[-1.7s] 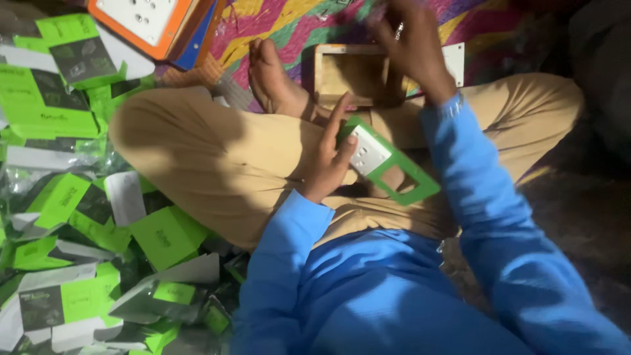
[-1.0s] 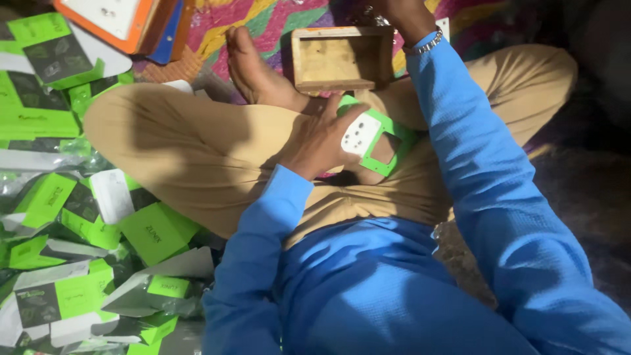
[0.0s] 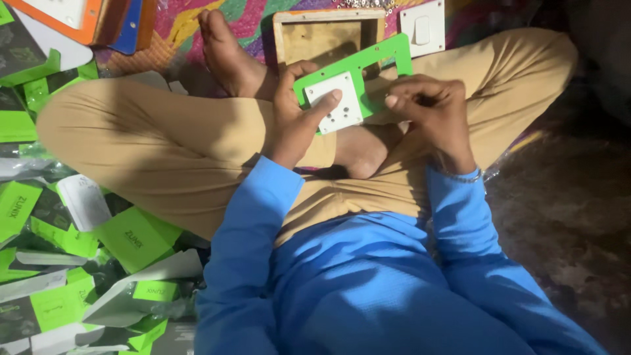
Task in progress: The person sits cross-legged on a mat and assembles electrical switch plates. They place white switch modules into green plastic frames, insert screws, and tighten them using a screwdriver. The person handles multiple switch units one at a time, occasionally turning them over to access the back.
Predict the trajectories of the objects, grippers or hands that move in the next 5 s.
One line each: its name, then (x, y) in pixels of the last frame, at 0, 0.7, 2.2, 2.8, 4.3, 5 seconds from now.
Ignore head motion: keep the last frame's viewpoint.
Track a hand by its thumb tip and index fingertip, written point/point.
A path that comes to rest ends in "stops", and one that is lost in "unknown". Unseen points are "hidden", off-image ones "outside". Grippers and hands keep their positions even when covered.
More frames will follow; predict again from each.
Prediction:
green switch frame with white socket module: (355, 84) (352, 85) (352, 77) (354, 80) (313, 110) (316, 89)
left hand: (339, 99)/(320, 71) (340, 92)/(323, 70) (351, 118)/(340, 63) (344, 81)/(314, 55) (293, 93)/(308, 62) (301, 70)/(310, 53)
right hand: (390, 100)/(389, 93) (364, 80)/(369, 76) (359, 65)/(369, 51) (391, 66)/(407, 28) (348, 62)/(348, 53) (320, 63)/(317, 55)

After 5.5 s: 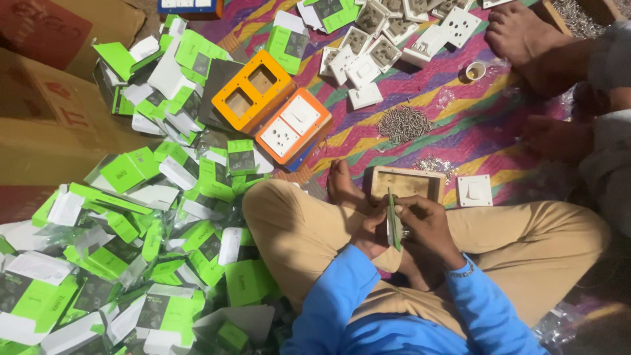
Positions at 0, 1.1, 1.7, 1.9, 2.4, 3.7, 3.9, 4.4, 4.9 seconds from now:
green switch frame with white socket module: (392, 220) (403, 222) (400, 217) (401, 219) (402, 222) (407, 230) (414, 236) (409, 233) (407, 226)
left hand: (385, 209)/(394, 200) (394, 207)/(403, 196) (391, 206)/(401, 202) (391, 209)/(402, 201) (392, 214)/(403, 204) (397, 221)/(409, 211) (399, 226)/(409, 212) (400, 224)/(411, 209) (399, 220)/(408, 212)
right hand: (398, 209)/(393, 201) (418, 194)/(411, 189) (407, 207)/(407, 205) (407, 208)/(406, 208) (408, 214)/(407, 211) (419, 214)/(415, 207) (420, 214)/(412, 213) (419, 217)/(412, 212) (415, 217)/(409, 210)

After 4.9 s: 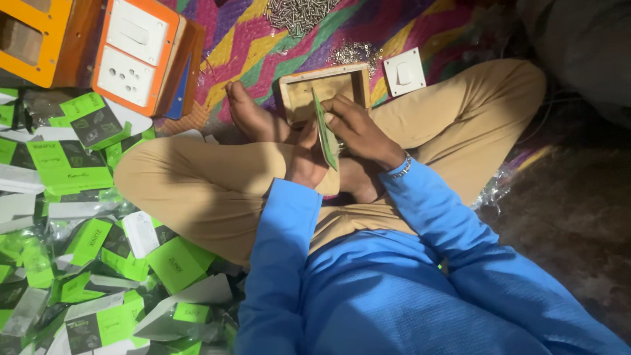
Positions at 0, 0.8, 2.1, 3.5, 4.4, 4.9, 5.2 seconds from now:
green switch frame with white socket module: (324, 131) (344, 126) (305, 99) (320, 66) (296, 88) (288, 89) (280, 85)
left hand: (315, 126)/(325, 112) (321, 129)/(324, 107) (316, 129)/(317, 96) (316, 106)/(290, 87) (296, 105)/(290, 72) (276, 99)/(296, 65) (270, 99)/(298, 65)
right hand: (328, 120)/(320, 112) (334, 117)/(327, 112) outside (339, 94)/(340, 86) (354, 44)/(353, 36) (350, 29)/(355, 26) (354, 28)/(356, 21)

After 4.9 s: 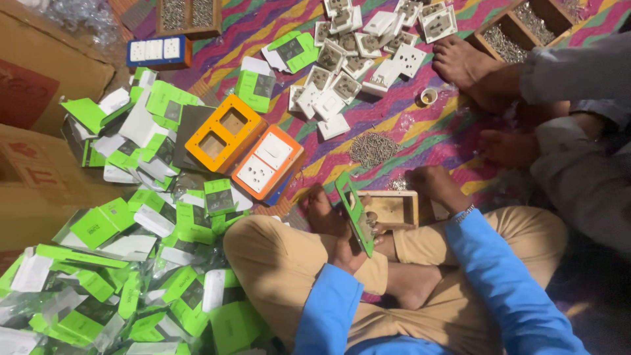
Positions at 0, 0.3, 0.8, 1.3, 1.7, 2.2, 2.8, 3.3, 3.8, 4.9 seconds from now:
green switch frame with white socket module: (355, 214) (350, 210) (362, 212) (368, 214) (372, 216) (373, 219) (373, 217) (375, 214) (358, 202) (370, 198)
left hand: (346, 219)/(364, 198) (342, 218)/(365, 198) (351, 221)/(373, 215) (357, 228)/(372, 223) (363, 229)/(374, 222) (359, 235)/(373, 230) (360, 227)/(372, 219) (372, 229)/(368, 211) (378, 230)/(353, 206) (386, 230)/(355, 207)
right hand: (406, 180)/(410, 178) (409, 180)/(412, 176) (393, 215)/(396, 207) (376, 228)/(375, 220) (377, 219)/(376, 214) (379, 218)/(374, 213) (376, 220)/(374, 213) (385, 216)/(391, 204) (375, 158)/(375, 152) (400, 230)/(404, 225)

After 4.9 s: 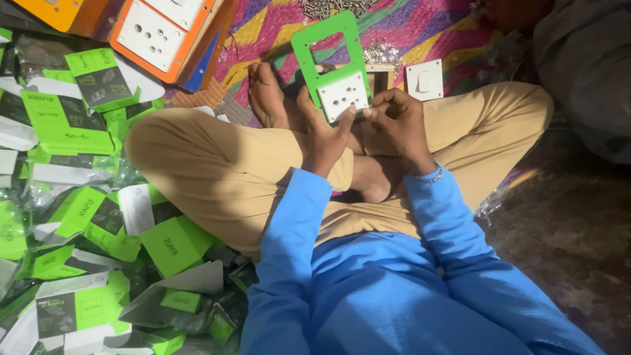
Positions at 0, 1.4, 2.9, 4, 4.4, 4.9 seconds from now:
green switch frame with white socket module: (332, 69) (320, 85) (322, 77) (327, 82) (327, 81) (319, 74)
left hand: (351, 111)/(313, 81) (331, 125)/(321, 89) (324, 122)/(325, 89) (326, 119)/(327, 87) (328, 119)/(329, 87) (318, 117)/(320, 88)
right hand: (367, 109)/(373, 103) (373, 113)/(366, 103) (342, 121)/(342, 110) (346, 120)/(343, 112) (344, 114)/(344, 105) (341, 113)/(339, 106)

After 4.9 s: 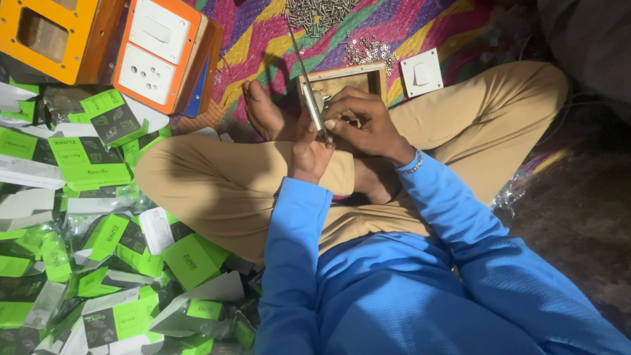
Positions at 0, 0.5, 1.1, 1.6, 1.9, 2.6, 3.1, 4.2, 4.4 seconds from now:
green switch frame with white socket module: (308, 87) (308, 87) (309, 85) (311, 99) (305, 96) (313, 92) (314, 92) (356, 91) (346, 86)
left hand: (313, 128)/(315, 97) (321, 128)/(318, 94) (321, 130)/(312, 90) (316, 132)/(312, 98) (310, 131)/(318, 101) (318, 130)/(323, 98) (324, 131)/(324, 97) (353, 119)/(325, 62) (350, 115)/(314, 61)
right hand: (331, 124)/(329, 117) (334, 114)/(328, 103) (336, 113)/(331, 104) (331, 118)/(326, 108) (333, 123)/(325, 110) (333, 121)/(330, 110) (336, 119)/(335, 114) (424, 50)/(410, 59) (434, 59)/(446, 42)

